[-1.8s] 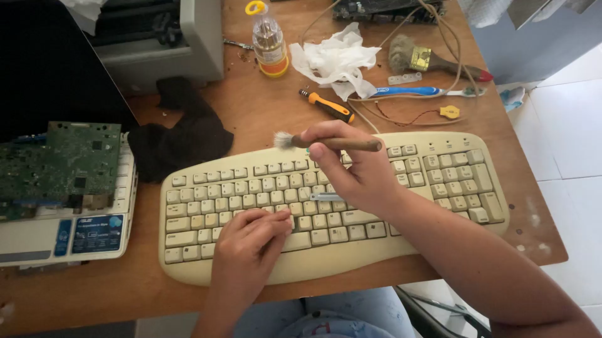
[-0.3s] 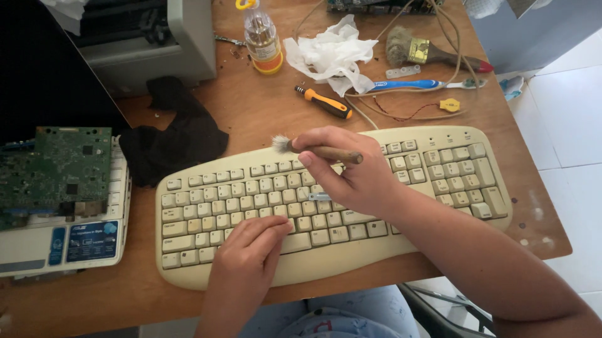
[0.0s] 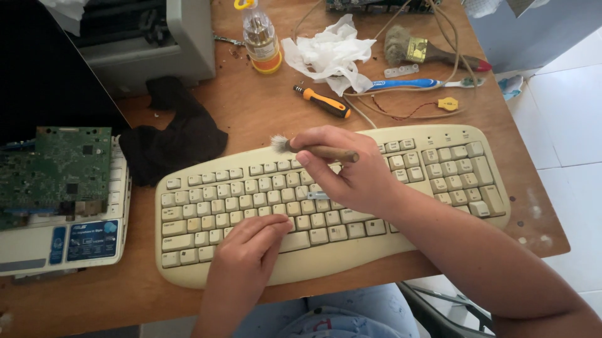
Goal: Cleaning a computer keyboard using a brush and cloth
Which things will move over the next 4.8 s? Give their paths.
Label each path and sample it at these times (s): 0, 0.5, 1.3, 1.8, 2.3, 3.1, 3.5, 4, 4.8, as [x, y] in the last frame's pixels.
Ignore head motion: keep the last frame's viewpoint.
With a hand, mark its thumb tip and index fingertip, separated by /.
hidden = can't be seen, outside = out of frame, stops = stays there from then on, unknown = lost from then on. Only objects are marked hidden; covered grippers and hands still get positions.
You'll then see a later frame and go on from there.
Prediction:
small round brush with wooden handle: [315, 149] [314, 151] [312, 153] [309, 142] [352, 137] [376, 122] stops
flat metal strip: [319, 195] [319, 195] [319, 195] [319, 195] [319, 195] [319, 201] [314, 220] hidden hidden
left hand: [283, 233]/[290, 226] [283, 230]/[287, 229] [287, 237]/[290, 228] [290, 241]/[289, 230] [288, 247]/[285, 234] [302, 253]/[295, 229] [300, 252]/[294, 231] stops
right hand: [303, 155]/[297, 145] [302, 156]/[297, 145] [300, 158]/[294, 148] [295, 163]/[289, 133] [342, 183]/[329, 133] [343, 195]/[341, 195] [332, 217]/[335, 213] [335, 212]/[343, 219] [341, 215]/[341, 215]

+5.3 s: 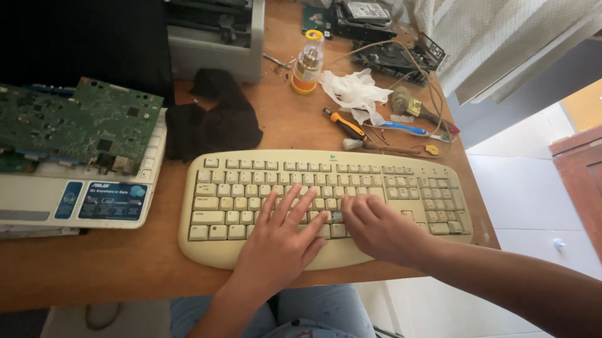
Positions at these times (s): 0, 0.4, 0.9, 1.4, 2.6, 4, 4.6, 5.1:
small round brush with wooden handle: [384, 148] [384, 148] [384, 148] [384, 148] [386, 138] [351, 179] [350, 93] [359, 98]
flat metal strip: [338, 216] [339, 215] [339, 215] [337, 212] [349, 198] stops
cream keycap: hidden hidden hidden [327, 214] [308, 143] [313, 143] [307, 150] [330, 213]
left hand: [326, 236]/[324, 216] [326, 236]/[324, 215] [327, 236]/[327, 212] [336, 221]/[328, 207] [314, 155]/[314, 131] [308, 153]/[316, 127] [309, 153]/[326, 137] [341, 211]/[345, 202]
right hand: [351, 221]/[342, 199] [353, 225]/[344, 203] [354, 223]/[346, 205] [353, 217]/[352, 211] [368, 138]/[364, 130] [356, 188]/[337, 180] [352, 103]/[339, 87] [357, 105]/[348, 90]

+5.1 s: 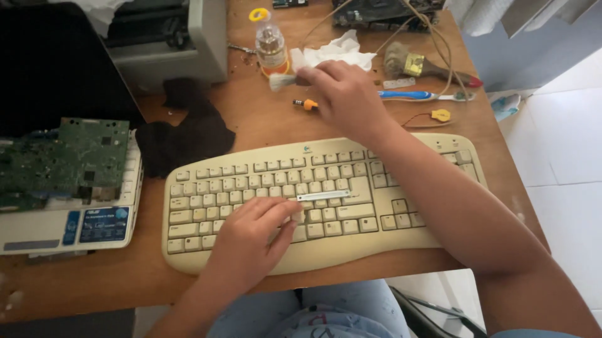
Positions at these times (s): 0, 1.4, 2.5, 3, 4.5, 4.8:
small round brush with wooden handle: [315, 79] [318, 90] [317, 73] [317, 71] [387, 159] [387, 159]
flat metal strip: [324, 195] [324, 195] [324, 195] [324, 195] [326, 197] [343, 189]
left hand: [293, 219]/[298, 208] [304, 218]/[299, 225] [121, 32]/[113, 22] [172, 46]/[178, 37] [305, 206]/[308, 132] [319, 204]/[308, 132]
right hand: [318, 87]/[300, 73] [319, 97]/[298, 85] [324, 89]/[302, 65] [328, 79]/[308, 60] [336, 202]/[337, 197] [359, 195]/[358, 189]

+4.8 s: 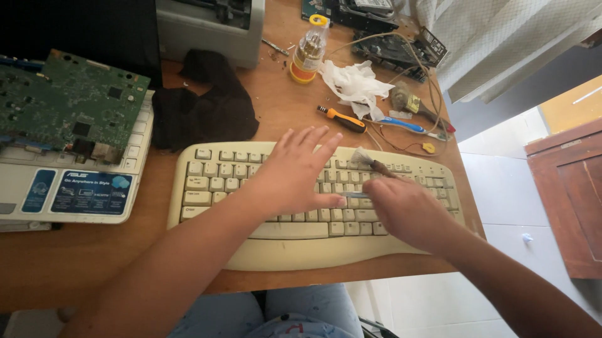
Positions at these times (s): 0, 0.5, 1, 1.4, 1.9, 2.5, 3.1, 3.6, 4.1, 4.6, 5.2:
flat metal strip: [356, 194] [360, 211] [354, 211] [348, 212] [349, 213] [345, 214] hidden hidden hidden hidden hidden
left hand: [340, 204]/[340, 137] [339, 213]/[344, 145] [338, 215]/[342, 145] [338, 214]/[340, 145] [336, 214]/[340, 146] [336, 214]/[342, 148] [335, 215]/[341, 148] [337, 216]/[342, 149] [336, 216]/[344, 151] [339, 215]/[335, 151] [339, 215]/[333, 149]
right hand: [373, 201]/[371, 196] [369, 216]/[359, 202] [358, 230]/[348, 219] [369, 223]/[358, 207] [368, 222]/[362, 205] [366, 223]/[353, 208] [367, 227]/[351, 214] [365, 224]/[356, 209] [368, 217]/[352, 205] [364, 215]/[353, 205] [365, 224]/[356, 214]

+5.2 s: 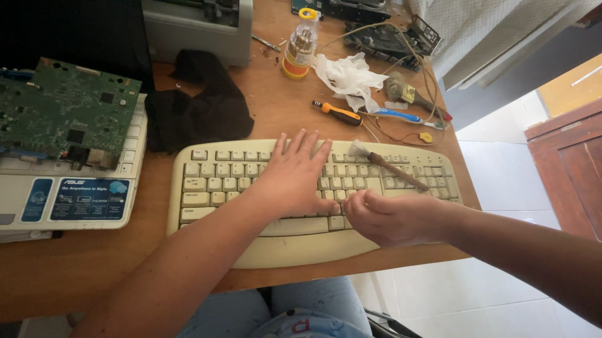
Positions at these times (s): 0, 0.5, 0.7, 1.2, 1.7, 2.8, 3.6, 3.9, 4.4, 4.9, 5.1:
flat metal strip: hidden [349, 210] [351, 206] [353, 214] hidden [349, 217] [346, 222] [348, 221] [350, 222] [357, 222] [363, 225]
left hand: [337, 210]/[328, 144] [338, 206]/[331, 140] [340, 208]/[339, 142] [336, 204]/[339, 142] [339, 209]/[347, 144] [334, 210]/[336, 213] [339, 211]/[339, 212] stops
right hand: [364, 217]/[354, 207] [372, 220]/[364, 205] [371, 210]/[361, 197] [367, 213]/[371, 213] [366, 223]/[361, 216] [365, 233]/[358, 215] [360, 248]/[355, 222] [367, 247]/[356, 228] [371, 258]/[358, 228] [385, 238]/[368, 222] [381, 231]/[371, 219]

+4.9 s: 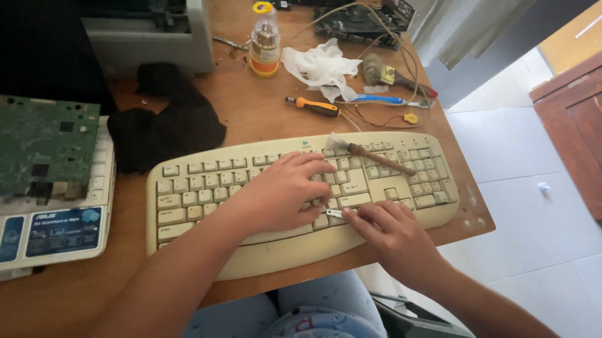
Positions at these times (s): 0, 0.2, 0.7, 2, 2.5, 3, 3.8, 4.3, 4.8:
small round brush with wooden handle: [373, 157] [373, 157] [373, 157] [373, 157] [373, 157] [373, 157] [361, 120] [320, 100] [328, 117]
flat metal strip: [335, 213] [339, 215] [330, 217] [331, 210] [329, 213] [336, 202] [346, 184] stops
cream keycap: hidden hidden hidden hidden [316, 202] [316, 190] [288, 130] [276, 125] [261, 112]
left hand: [320, 206]/[321, 205] [320, 209]/[319, 207] [320, 207]/[321, 203] [317, 208]/[321, 201] [318, 208]/[321, 201] [317, 195]/[322, 187] [289, 139]/[294, 119] [280, 137]/[266, 90] [265, 122]/[257, 87]
right hand: [366, 225]/[346, 212] [359, 219]/[348, 208] [349, 245]/[338, 221] [354, 217]/[344, 205] [344, 234]/[338, 214] [357, 202]/[352, 192] [350, 126]/[342, 112] [306, 109]/[296, 97] [308, 122]/[298, 114]

